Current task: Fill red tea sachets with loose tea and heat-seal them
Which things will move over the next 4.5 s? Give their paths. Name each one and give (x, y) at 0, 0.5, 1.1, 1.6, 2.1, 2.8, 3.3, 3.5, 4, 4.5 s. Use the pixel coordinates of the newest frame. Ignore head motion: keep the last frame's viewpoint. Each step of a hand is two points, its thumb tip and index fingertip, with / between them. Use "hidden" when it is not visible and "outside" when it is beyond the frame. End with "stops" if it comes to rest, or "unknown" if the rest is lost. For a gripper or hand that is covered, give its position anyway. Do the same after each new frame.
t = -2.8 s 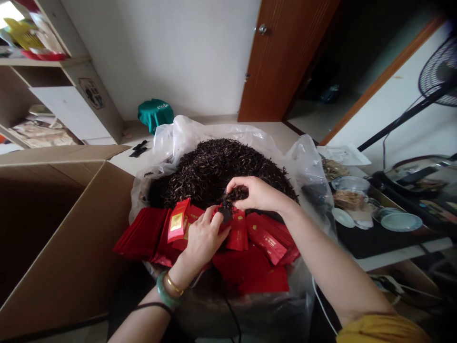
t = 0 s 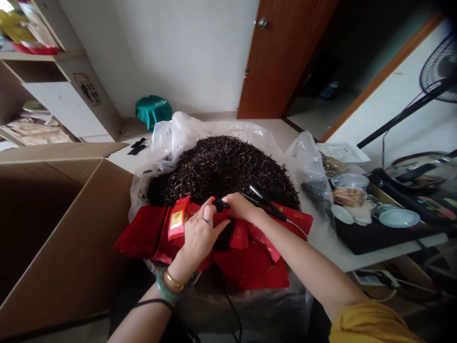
red tea sachet with gold label: (221, 217) (221, 217) (221, 218) (220, 220) (230, 214) (222, 218) (226, 222) (226, 223) (231, 232) (228, 230)
left hand: (223, 218)/(216, 212) (223, 217)/(215, 213) (223, 218)/(216, 212) (223, 218)/(217, 209) (232, 226)/(220, 208) (229, 221)/(213, 208) (225, 221)/(216, 211) (230, 224)/(221, 212) (228, 214)/(225, 218) (241, 226)/(239, 224)
right hand: (226, 210)/(223, 211) (222, 202)/(214, 196) (220, 203)/(209, 195) (222, 217)/(225, 220) (246, 211)/(241, 209) (254, 214)/(243, 207) (238, 226)/(229, 205) (234, 220)/(228, 213) (234, 213)/(237, 225) (247, 200)/(244, 191)

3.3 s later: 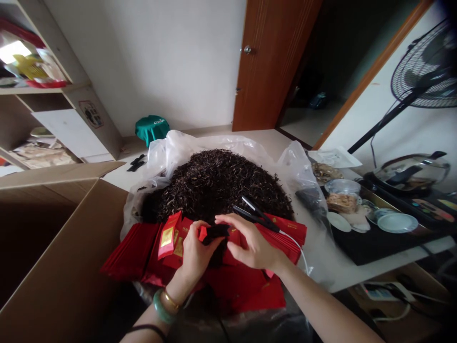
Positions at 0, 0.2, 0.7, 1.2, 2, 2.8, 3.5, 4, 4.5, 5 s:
red tea sachet with gold label: (215, 237) (215, 238) (218, 247) (216, 246) (215, 248) (220, 259) (221, 259) (220, 258) (218, 258) (214, 254)
black handheld heat sealer: (257, 214) (257, 214) (257, 214) (250, 211) (247, 210) (232, 233) (235, 234) (233, 232) (231, 234) (250, 211)
left hand: (216, 235)/(207, 226) (221, 239)/(211, 226) (215, 228)/(214, 233) (228, 241)/(229, 239) (227, 241)/(229, 239) (235, 258)/(235, 250) (235, 257)/(234, 247) (235, 253)/(234, 247) (232, 244)/(229, 241) (213, 226)/(214, 233)
right hand: (225, 241)/(214, 220) (221, 235)/(215, 228) (221, 228)/(226, 240) (237, 212)/(235, 204) (251, 218)/(244, 202) (237, 239)/(227, 227) (241, 246)/(230, 222) (238, 239)/(228, 227) (236, 243)/(227, 228) (254, 218)/(254, 206)

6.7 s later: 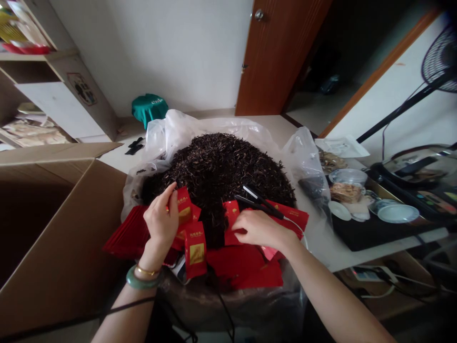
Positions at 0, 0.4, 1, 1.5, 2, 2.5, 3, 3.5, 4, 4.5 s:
red tea sachet with gold label: hidden hidden (223, 221) (227, 224) (233, 225) (228, 221) (232, 218) (228, 225) (230, 229) (225, 221)
left hand: (173, 193)/(173, 184) (188, 200)/(179, 182) (220, 218)/(218, 229) (226, 221)/(224, 230) (229, 224)/(231, 220) (224, 219)/(227, 229) (222, 219)/(227, 218) (220, 219)/(221, 225) (221, 219)/(221, 225) (226, 227)/(225, 207)
right hand: (238, 230)/(238, 237) (248, 202)/(238, 203) (237, 206)/(224, 195) (238, 206)/(236, 205) (243, 214)/(245, 217) (232, 216)/(241, 227) (229, 222)/(233, 229) (234, 228)/(235, 241) (224, 236)/(229, 245) (226, 216)/(218, 224)

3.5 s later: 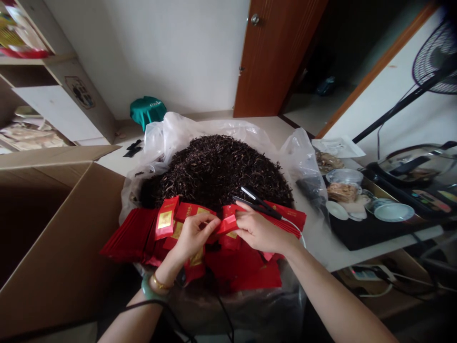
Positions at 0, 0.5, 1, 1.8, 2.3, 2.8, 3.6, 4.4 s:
red tea sachet with gold label: (226, 226) (228, 230) (223, 222) (224, 224) (224, 223) (217, 221) (214, 223) (206, 224)
left hand: (219, 220)/(220, 227) (219, 220)/(219, 226) (225, 228)/(223, 208) (215, 226)/(224, 210) (218, 228)/(224, 212) (217, 225)/(218, 207) (215, 226)/(222, 221) (208, 220)/(207, 212)
right hand: (232, 230)/(233, 242) (222, 237)/(227, 246) (224, 217)/(217, 226) (228, 208)/(206, 216) (231, 208)/(207, 222) (239, 207)/(211, 217) (243, 201)/(218, 214) (212, 248)/(212, 231)

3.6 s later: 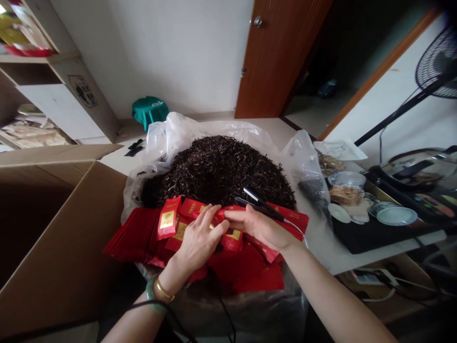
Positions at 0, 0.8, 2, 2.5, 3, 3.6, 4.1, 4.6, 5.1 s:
red tea sachet with gold label: (217, 224) (209, 225) (203, 224) (209, 224) (210, 224) (205, 225) stops
pinch of dark tea leaves: hidden hidden hidden (224, 189) (215, 199) (215, 200) (217, 201) (216, 209) (213, 210)
left hand: (218, 226)/(225, 222) (211, 221)/(210, 212) (208, 217)/(202, 211) (214, 222)/(209, 213) (217, 221)/(211, 208) (205, 222)/(211, 216) (208, 222)/(210, 221) (210, 219)/(213, 220) (210, 218)/(213, 219)
right hand: (247, 202)/(221, 215) (214, 249)/(214, 232) (213, 230)/(203, 222) (217, 196)/(217, 189) (208, 206)/(210, 197) (207, 207)/(208, 198) (216, 206)/(207, 201) (219, 214)/(205, 212) (217, 209)/(204, 209)

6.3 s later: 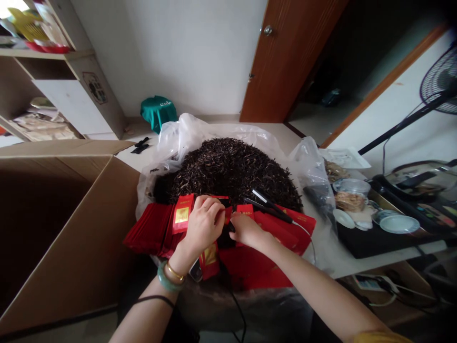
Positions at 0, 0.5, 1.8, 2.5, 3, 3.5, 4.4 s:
left hand: (222, 209)/(226, 212) (226, 213)/(230, 213) (232, 216)/(234, 217) (231, 214)/(233, 213) (232, 215)/(235, 215) (232, 215)/(236, 214) (234, 214)/(230, 211)
right hand: (231, 232)/(228, 228) (240, 198)/(235, 193) (232, 205)/(227, 197) (249, 208)/(244, 202) (239, 209)/(233, 210) (238, 208)/(233, 210) (242, 211)/(237, 214)

